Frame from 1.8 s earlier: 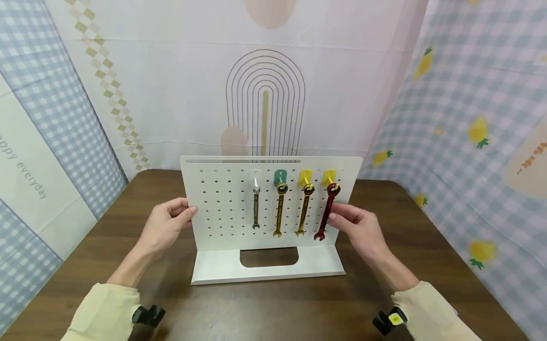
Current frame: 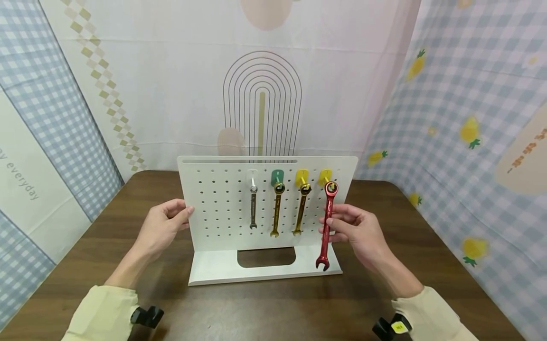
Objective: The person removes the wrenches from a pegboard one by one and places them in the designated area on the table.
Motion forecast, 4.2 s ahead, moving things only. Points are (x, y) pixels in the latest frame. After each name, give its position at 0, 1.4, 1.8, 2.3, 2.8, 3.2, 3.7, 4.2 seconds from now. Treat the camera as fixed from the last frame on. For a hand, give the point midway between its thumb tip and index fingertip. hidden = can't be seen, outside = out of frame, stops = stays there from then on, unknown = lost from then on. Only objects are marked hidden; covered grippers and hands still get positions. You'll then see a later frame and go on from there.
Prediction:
red combination wrench: (327, 225) (351, 229) (362, 232) (374, 237) (378, 239) (382, 240) (385, 242) (392, 242)
right hand: (327, 215) (351, 217) (362, 219) (374, 224) (378, 224) (381, 227) (383, 229) (388, 227)

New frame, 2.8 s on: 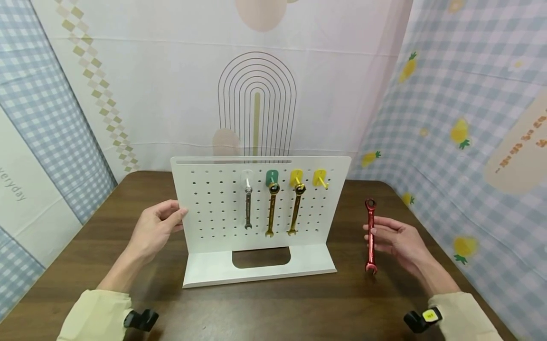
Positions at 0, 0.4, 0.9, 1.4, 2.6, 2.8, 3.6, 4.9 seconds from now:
red combination wrench: (371, 238) (376, 239) (378, 241) (385, 240) (391, 238) stops
right hand: (371, 223) (374, 226) (376, 228) (381, 226) (388, 228) stops

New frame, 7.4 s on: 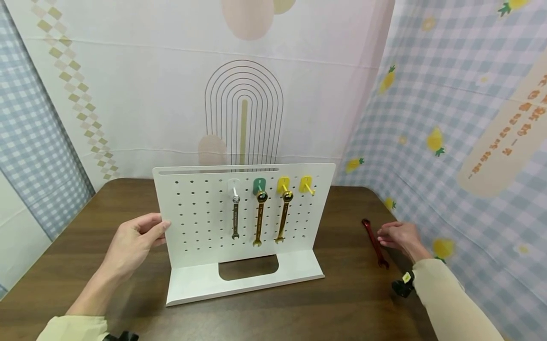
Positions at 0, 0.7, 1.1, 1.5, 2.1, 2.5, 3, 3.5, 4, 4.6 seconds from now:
gold combination wrench: (283, 217) (283, 217) (283, 217) (283, 217) (283, 217) (283, 217) (283, 217) (285, 221) (287, 226) (288, 230)
right hand: (382, 230) (361, 222) (347, 226) (334, 226) (311, 221) (297, 220) (284, 219) (283, 222) (286, 224) (287, 226)

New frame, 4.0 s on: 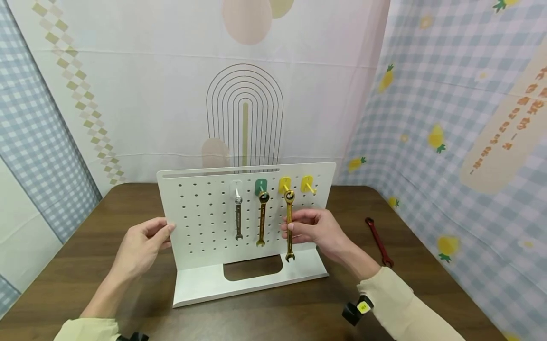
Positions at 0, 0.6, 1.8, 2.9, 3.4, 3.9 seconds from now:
gold combination wrench: (290, 225) (291, 229) (294, 232) (303, 230) (311, 237) (323, 245)
right hand: (288, 224) (290, 225) (292, 224) (301, 222) (309, 228) (321, 237)

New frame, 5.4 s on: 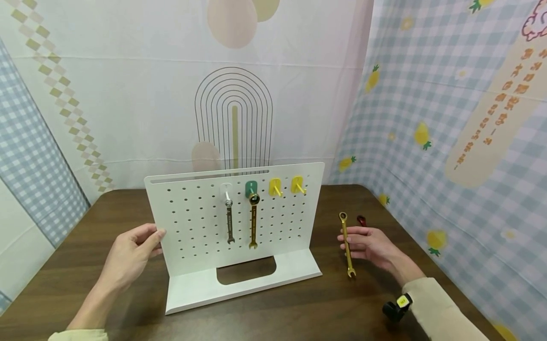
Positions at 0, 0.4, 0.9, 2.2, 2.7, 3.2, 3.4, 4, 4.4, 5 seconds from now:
gold combination wrench: (347, 245) (351, 243) (356, 240) stops
right hand: (345, 234) (349, 232) (353, 229) (357, 230) stops

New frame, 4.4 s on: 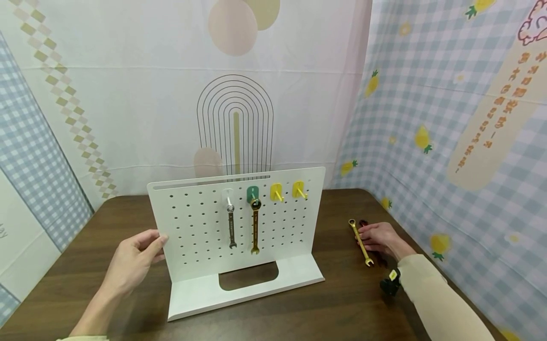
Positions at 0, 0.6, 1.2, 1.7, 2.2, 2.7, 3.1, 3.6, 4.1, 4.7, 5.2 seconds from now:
right hand: (360, 235) (362, 234) (361, 227) (346, 225) (337, 227) (328, 231) (324, 232) (319, 232) (311, 234) (301, 232) (293, 230)

